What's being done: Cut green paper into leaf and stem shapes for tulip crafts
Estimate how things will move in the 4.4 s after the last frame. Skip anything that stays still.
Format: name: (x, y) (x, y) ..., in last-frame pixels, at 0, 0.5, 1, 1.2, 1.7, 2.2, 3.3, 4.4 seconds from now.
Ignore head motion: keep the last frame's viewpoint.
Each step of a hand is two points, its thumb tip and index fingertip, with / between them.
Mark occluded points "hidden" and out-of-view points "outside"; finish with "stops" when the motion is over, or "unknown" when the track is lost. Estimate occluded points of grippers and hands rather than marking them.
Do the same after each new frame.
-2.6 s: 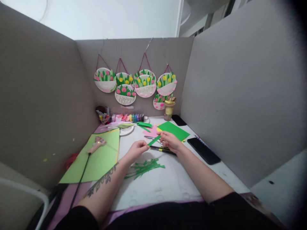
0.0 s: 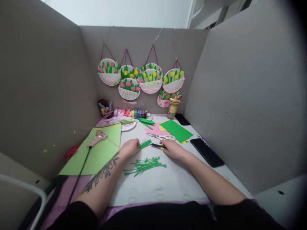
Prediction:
green paper strip: (145, 144) (139, 130) (136, 129) (136, 127) (146, 140) (144, 144) stops
black and yellow utility knife: (162, 148) (178, 133) (179, 140) stops
left hand: (138, 150)/(139, 148) (138, 137)/(135, 141) (136, 133)/(133, 137) (135, 133)/(133, 137) (139, 142)/(141, 144) (139, 143)/(141, 146) (140, 144)/(140, 147) (137, 146)/(135, 148)
right hand: (165, 150)/(160, 145) (175, 133)/(174, 130) (143, 143)/(141, 142) (146, 151)/(145, 153) (155, 146)/(153, 148) (149, 145)/(149, 144) (149, 143)/(148, 144) (150, 141)/(150, 141)

